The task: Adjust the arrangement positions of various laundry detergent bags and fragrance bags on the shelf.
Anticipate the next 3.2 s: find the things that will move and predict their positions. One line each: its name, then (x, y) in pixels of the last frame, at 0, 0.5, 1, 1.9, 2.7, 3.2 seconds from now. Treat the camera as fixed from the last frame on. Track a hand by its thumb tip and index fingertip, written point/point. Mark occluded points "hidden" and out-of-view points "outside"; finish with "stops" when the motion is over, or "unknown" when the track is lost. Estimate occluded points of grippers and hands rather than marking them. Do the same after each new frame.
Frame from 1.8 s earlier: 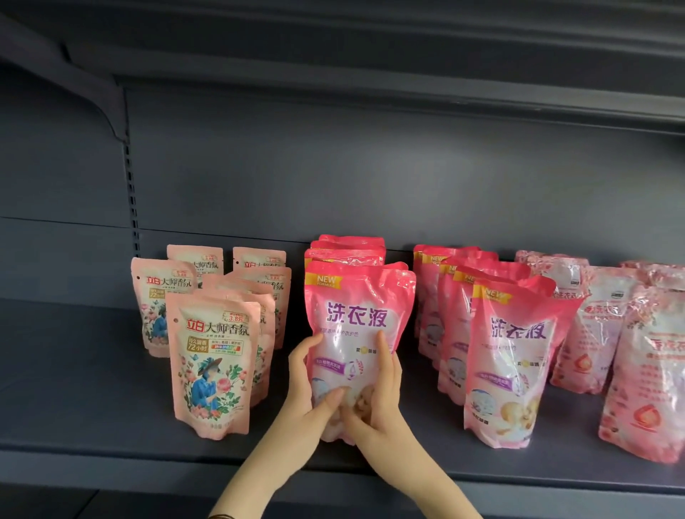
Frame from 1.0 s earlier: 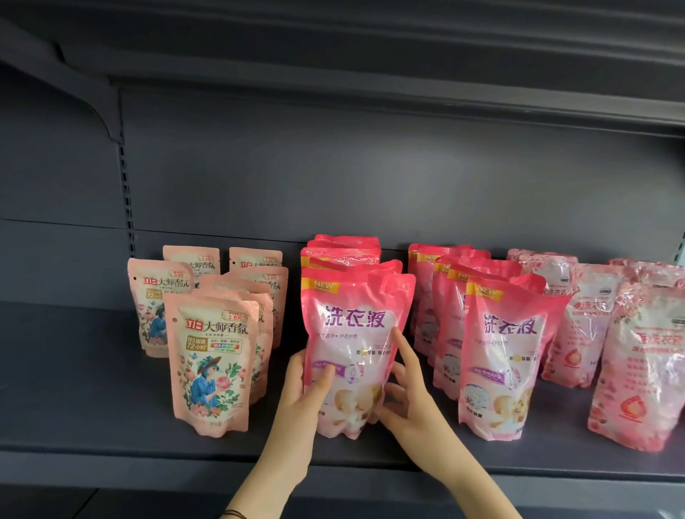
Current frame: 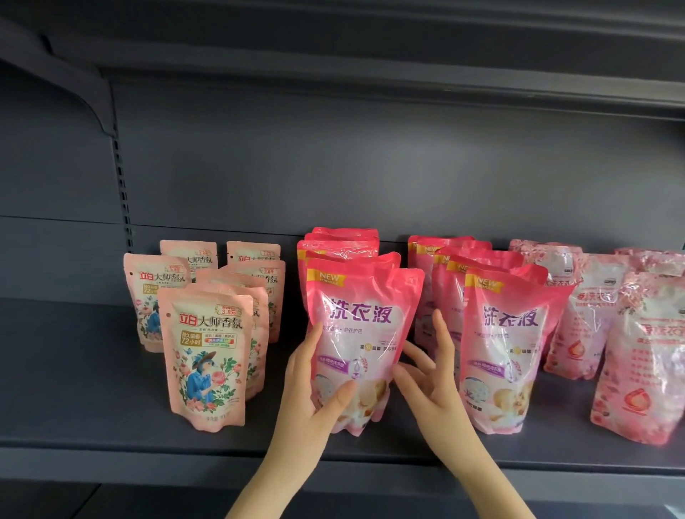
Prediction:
bright pink detergent pouch: (359, 349) (359, 347) (357, 347) (363, 334) stops
bright pink detergent pouch: (351, 261) (351, 261) (359, 261) (352, 300) stops
bright pink detergent pouch: (338, 247) (338, 247) (338, 247) (343, 257) (349, 278) (349, 278)
left hand: (356, 382)/(325, 323) (351, 362)/(322, 310) (352, 250)/(342, 259) (327, 250)/(316, 245) (333, 239)/(329, 240) (329, 233)/(327, 240)
right hand: (396, 370)/(436, 314) (387, 362)/(369, 357) (397, 267)/(400, 260) (362, 251)/(369, 246) (363, 236)/(379, 241) (369, 232)/(379, 238)

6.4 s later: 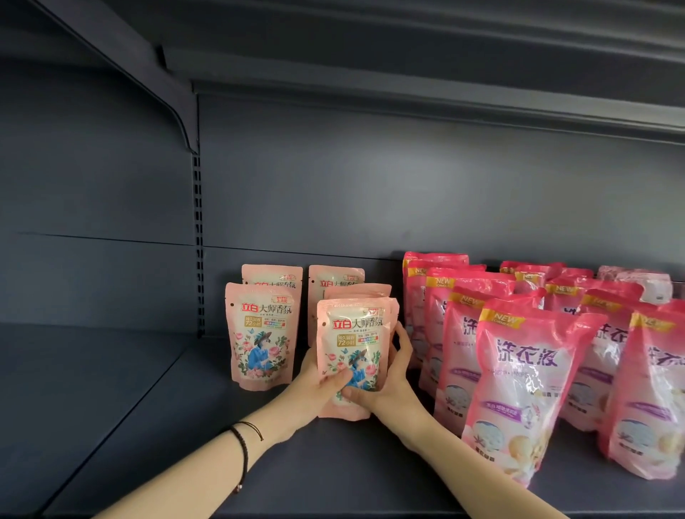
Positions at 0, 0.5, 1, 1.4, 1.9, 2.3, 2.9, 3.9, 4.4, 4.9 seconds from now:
peach floral fragrance pouch: (262, 336) (262, 336) (262, 336) (262, 336) (262, 336) (243, 328) (301, 330) (360, 378) stops
peach floral fragrance pouch: (273, 275) (273, 275) (273, 275) (273, 275) (273, 275) (273, 275) (273, 275) (273, 275) (273, 275) (267, 308)
peach floral fragrance pouch: (353, 356) (350, 354) (357, 352) (372, 331) stops
peach floral fragrance pouch: (393, 321) (389, 322) (359, 295) (336, 305) stops
right hand: (344, 395)/(391, 324) (336, 397)/(395, 330) (336, 404)/(379, 332) (372, 336)/(366, 322) (278, 292)/(293, 277) (282, 281)/(293, 295) (345, 249)/(343, 271) (338, 294)/(351, 275) (278, 274)/(297, 257) (284, 274)/(301, 275)

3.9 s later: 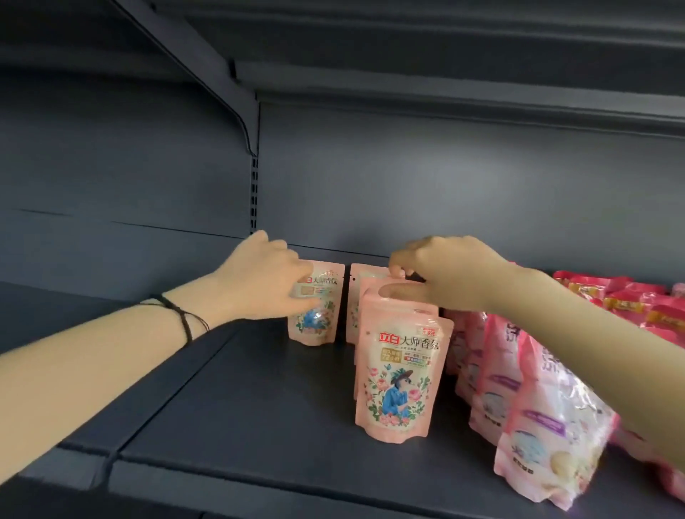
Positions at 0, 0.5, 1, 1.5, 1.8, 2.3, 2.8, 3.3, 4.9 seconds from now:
peach floral fragrance pouch: (400, 371) (400, 371) (400, 371) (400, 371) (400, 371) (400, 371) (400, 371) (400, 371) (401, 319)
peach floral fragrance pouch: (316, 303) (316, 303) (313, 303) (299, 251) (324, 249) (352, 275) (366, 334) (399, 409) (401, 395)
left hand: (325, 299)/(301, 281) (290, 268)/(272, 259) (305, 272)/(293, 270) (292, 204)/(289, 209) (300, 189)/(298, 192) (336, 191)/(337, 201) (331, 201)/(333, 220) (372, 338)/(375, 347) (381, 383)/(360, 344)
right hand: (379, 288)/(392, 272) (322, 269)/(341, 255) (327, 270)/(343, 272) (329, 212)/(334, 222) (356, 186)/(361, 202) (402, 213)/(400, 231) (433, 224)/(425, 250) (437, 341)/(426, 351) (420, 386)/(450, 348)

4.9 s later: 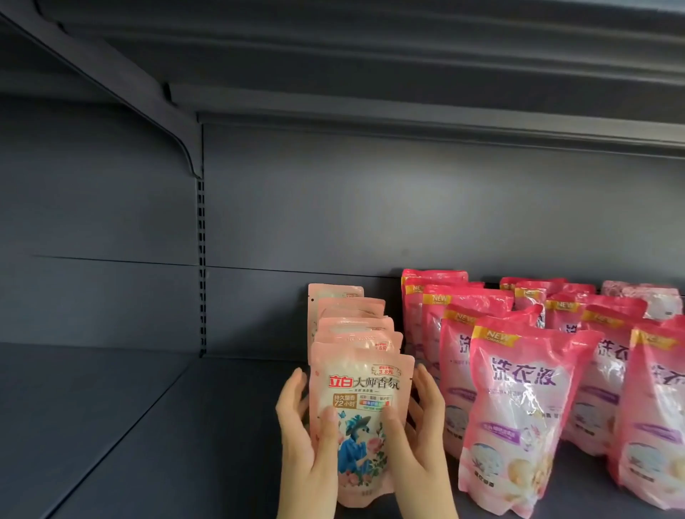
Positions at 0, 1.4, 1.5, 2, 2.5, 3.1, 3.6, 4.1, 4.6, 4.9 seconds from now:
peach floral fragrance pouch: (356, 340) (358, 322) (354, 322) (355, 333) stops
peach floral fragrance pouch: (360, 423) (356, 395) (354, 393) (357, 403) stops
peach floral fragrance pouch: (332, 292) (332, 292) (332, 292) (332, 292) (332, 292) (332, 292) (333, 294) (355, 293) (356, 293) (353, 287)
left hand: (338, 413)/(314, 373) (337, 375)/(293, 353) (337, 362)/(340, 356) (325, 361)/(326, 320) (322, 269)/(308, 263) (323, 276)/(320, 273) (329, 286)/(329, 289) (348, 290)/(348, 292) (338, 284)/(337, 289) (345, 277)/(342, 277)
right hand: (379, 410)/(406, 367) (340, 431)/(397, 350) (340, 430)/(395, 347) (387, 368)/(396, 309) (367, 268)/(366, 270) (352, 279)/(355, 278) (352, 293)/(358, 295) (371, 296)/(378, 296) (369, 290)/(378, 293) (364, 282)/(374, 284)

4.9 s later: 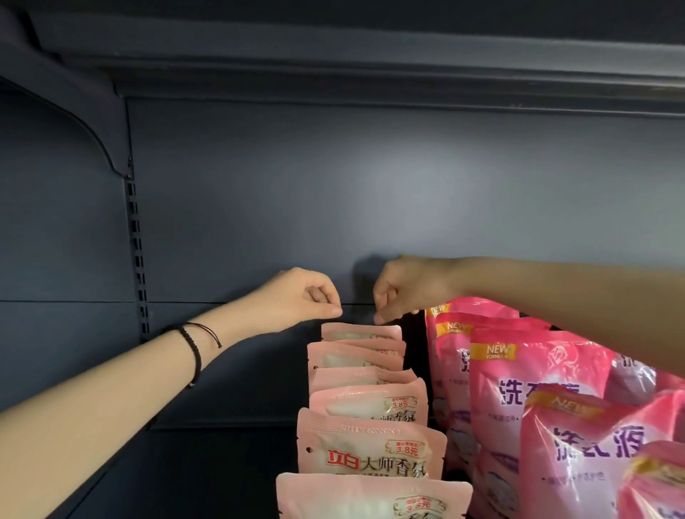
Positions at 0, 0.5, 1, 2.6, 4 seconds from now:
peach floral fragrance pouch: (372, 500) (372, 500) (372, 500) (372, 500) outside
peach floral fragrance pouch: (354, 356) (354, 356) (354, 356) (358, 358) (354, 397)
peach floral fragrance pouch: (380, 345) (363, 337) (357, 335) (354, 345) (354, 345)
left hand: (343, 313)/(339, 313) (339, 336)/(339, 341) (329, 321)/(329, 335) (332, 350)/(331, 352) outside/(294, 485)
right hand: (371, 318)/(385, 319) (378, 333)/(391, 339) (373, 329)/(376, 329) (378, 347)/(395, 345) outside/(426, 480)

